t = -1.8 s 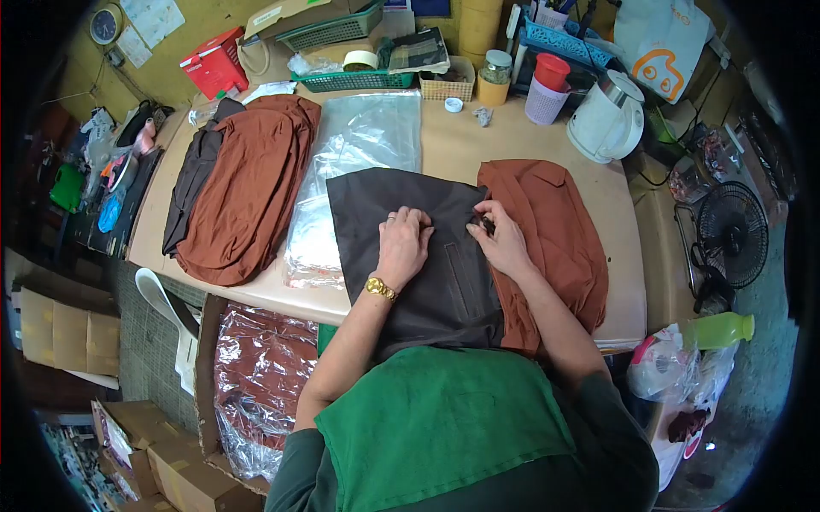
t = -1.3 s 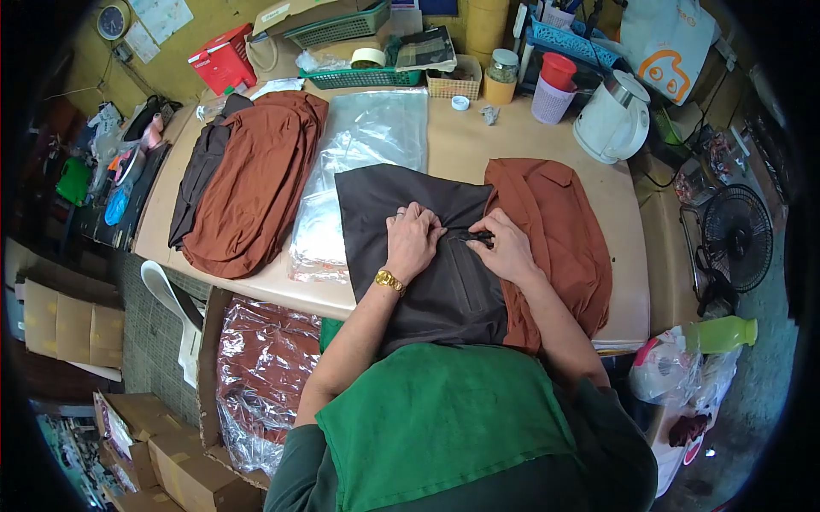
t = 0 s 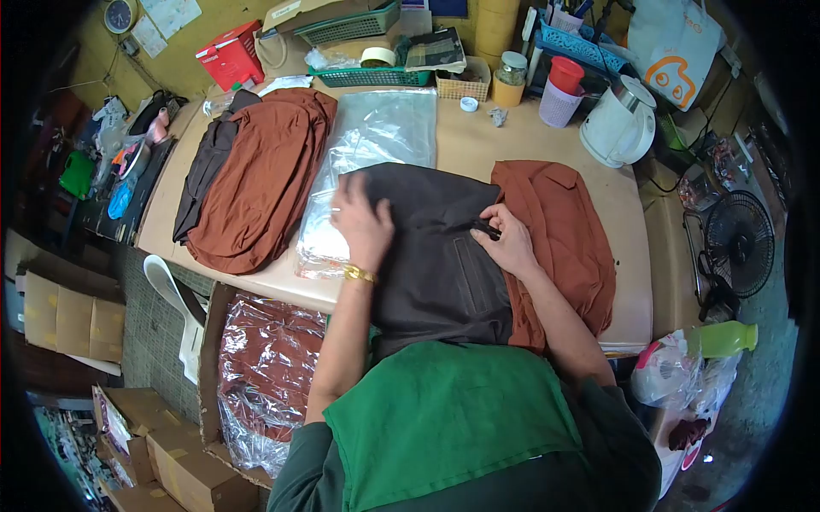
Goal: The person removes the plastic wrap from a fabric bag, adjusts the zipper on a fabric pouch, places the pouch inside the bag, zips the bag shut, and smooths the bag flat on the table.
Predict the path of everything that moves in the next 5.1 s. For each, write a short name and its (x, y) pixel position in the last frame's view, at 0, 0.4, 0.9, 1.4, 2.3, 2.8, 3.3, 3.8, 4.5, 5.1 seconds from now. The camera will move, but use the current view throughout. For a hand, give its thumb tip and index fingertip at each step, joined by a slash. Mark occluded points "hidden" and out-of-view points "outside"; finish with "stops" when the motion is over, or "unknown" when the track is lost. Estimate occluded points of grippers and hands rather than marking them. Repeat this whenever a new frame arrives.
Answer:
rust-brown fabric bag with dark lining: (477, 256) (474, 255) (475, 262) (473, 270) (475, 314) (479, 270) (474, 274) (463, 284) (477, 277) (472, 285)
small black thread snips: (487, 229) (476, 186) (473, 214) (473, 232) (429, 222) (477, 210) (475, 221) (451, 214) (482, 218) (474, 233)
left hand: (383, 203)/(360, 174) (379, 181)/(361, 156) (334, 211)/(341, 203) (385, 210)/(389, 201) (404, 220)/(407, 230) (344, 207)/(360, 215) (418, 220)/(420, 217) (402, 213)/(410, 221) (385, 221)/(401, 230) (422, 229)/(418, 215)
right hand: (476, 233)/(487, 218) (457, 190)/(460, 176) (443, 217)/(451, 220) (443, 236)/(459, 231) (443, 232)/(448, 232) (441, 217)/(452, 216) (441, 222)/(455, 220) (447, 220)/(455, 195) (445, 219)/(456, 215) (440, 229)/(452, 235)

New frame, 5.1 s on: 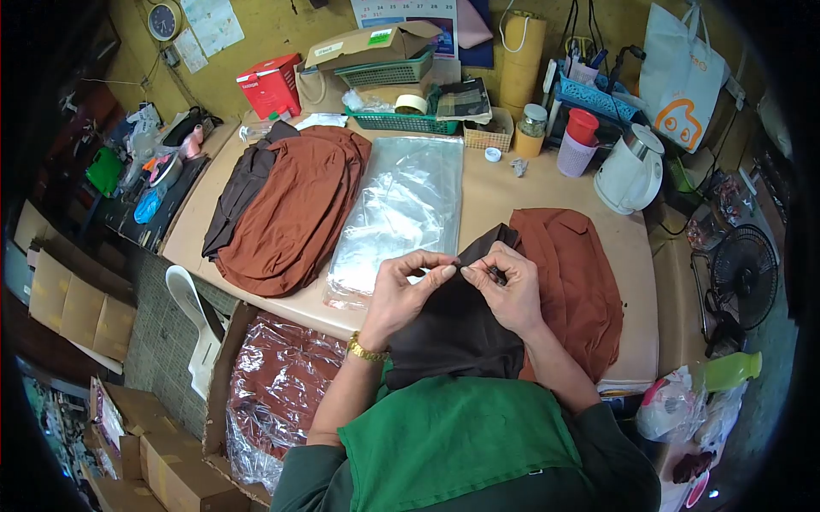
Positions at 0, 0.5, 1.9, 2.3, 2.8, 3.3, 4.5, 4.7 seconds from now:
rust-brown fabric bag with dark lining: (492, 320) (494, 322) (494, 312) (492, 309) (492, 312) (485, 328) (499, 303) (493, 305)
small black thread snips: (496, 274) (480, 269) (496, 262) (496, 260) (496, 266) (471, 261) (511, 247) (500, 250)
left hand: (450, 269)/(448, 257) (448, 270)/(451, 269) (444, 270)/(438, 246) (428, 256)/(431, 255) (432, 264)/(438, 263) (418, 252)/(430, 265) (295, 240)/(338, 256) (434, 275)/(419, 227)
right hand: (466, 269)/(477, 276) (469, 277)/(477, 264) (463, 260)/(473, 265) (466, 260)/(474, 263) (464, 265)/(474, 267) (469, 268)/(478, 246) (483, 243)/(492, 252) (474, 248)/(485, 258)

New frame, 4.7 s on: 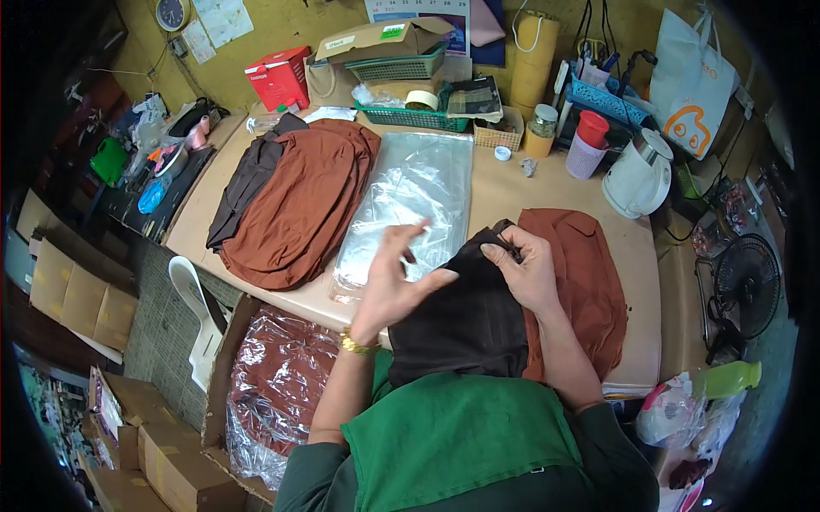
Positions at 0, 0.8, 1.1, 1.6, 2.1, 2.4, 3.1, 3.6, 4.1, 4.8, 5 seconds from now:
small black thread snips: (511, 250) (520, 240) (554, 226) (542, 232) (525, 235) (520, 229) (496, 248) (500, 235) (489, 246) (483, 252) (502, 246)
left hand: (444, 272)/(431, 224) (445, 271)/(438, 251) (359, 243)/(373, 259) (450, 258)/(446, 251) (420, 248)/(421, 261) (415, 247)/(420, 261) (425, 255)/(432, 266) (393, 249)/(400, 263) (440, 249)/(441, 245) (402, 248)/(412, 259) (320, 233)/(335, 237)
right hand: (485, 247)/(496, 257) (494, 235)/(502, 247) (530, 215)/(532, 232) (519, 220)/(524, 239) (499, 227)/(506, 241) (495, 229)/(508, 213) (462, 245)/(479, 219) (474, 228)/(484, 242) (461, 241)/(474, 249) (458, 244)/(469, 222) (492, 238)/(495, 239)

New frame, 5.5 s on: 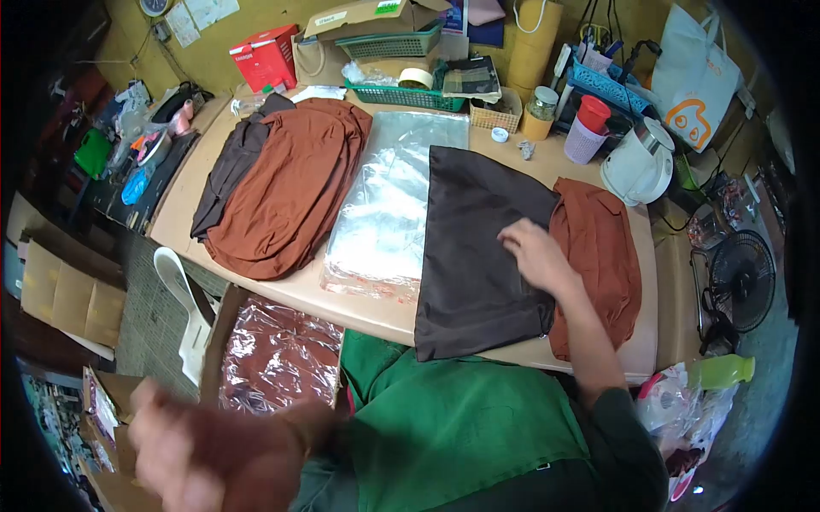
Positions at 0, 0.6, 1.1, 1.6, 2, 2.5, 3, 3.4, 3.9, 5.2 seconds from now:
rust-brown fabric bag with dark lining: (519, 262) (525, 249) (530, 246) (523, 246) (535, 236) (530, 246) (531, 251) (532, 243) (526, 243) (524, 261)
small black thread snips: hidden hidden (491, 224) (485, 225) (500, 199) (446, 266) (452, 264) (458, 261) (449, 274) hidden
right hand: (508, 244)/(506, 237) (493, 299)/(480, 279) (488, 218)/(487, 218) (481, 222)/(485, 220) (497, 198)/(500, 197) (437, 270)/(445, 271) (442, 263)/(447, 267) (446, 258)/(451, 266) (443, 281)/(448, 267) (488, 339)/(479, 328)

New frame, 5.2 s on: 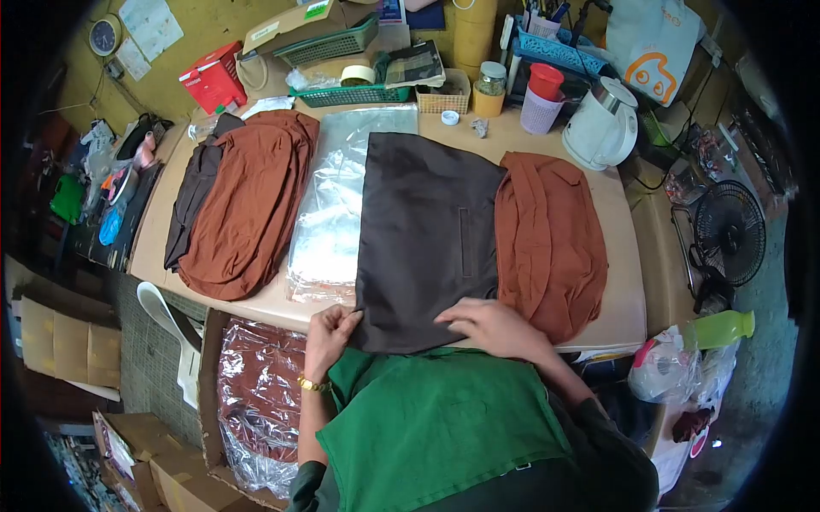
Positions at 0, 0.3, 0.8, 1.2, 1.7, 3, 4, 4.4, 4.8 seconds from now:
rust-brown fabric bag with dark lining: (480, 246) (464, 247) (443, 246) (318, 156) (378, 262) (373, 254) (377, 262) stops
small black thread snips: hidden (491, 182) (474, 130) stops
left hand: (354, 313)/(351, 317) (340, 332)/(339, 330) (333, 328)/(331, 306) (370, 389)/(357, 271) (481, 341)/(480, 335) (368, 273)/(368, 265) (369, 265)/(365, 261) (404, 334)/(408, 314) (413, 318)/(411, 310)
right hand: (451, 332)/(442, 321) (479, 189)/(480, 178) (398, 160)/(401, 138) (530, 20)/outside (477, 339)/(466, 306) (467, 319)/(459, 302) (485, 329)/(476, 323) (478, 328)/(475, 321) (439, 333)/(433, 280)

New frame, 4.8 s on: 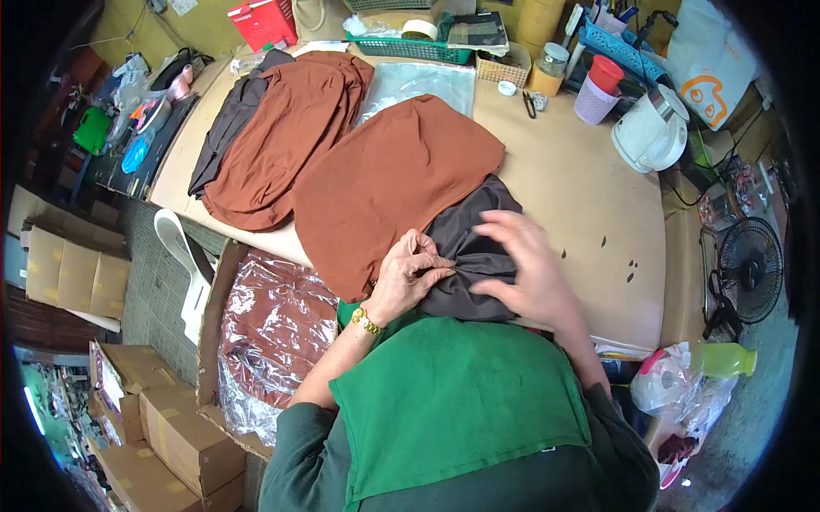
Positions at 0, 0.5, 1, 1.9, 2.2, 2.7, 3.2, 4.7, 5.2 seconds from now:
rust-brown fabric bag with dark lining: (420, 211) (422, 216) (433, 212) (457, 218) (471, 220) (459, 210) (425, 189) (429, 231) (428, 242)
left hand: (450, 272)/(449, 263) (293, 216)/(304, 217) (365, 223)/(373, 259) (322, 217)/(315, 207) (462, 255)/(465, 241) (450, 246)/(441, 220) (435, 212)/(426, 200) (396, 228)/(393, 207) (396, 231)/(394, 206)
right hand: (479, 288)/(485, 231) (491, 253)/(496, 251) (524, 222)/(525, 226) (578, 215)/(578, 217) (588, 235)/(612, 214) (547, 286)/(556, 281) (461, 281)/(446, 255) (502, 219)/(511, 197) (519, 191)/(519, 198)

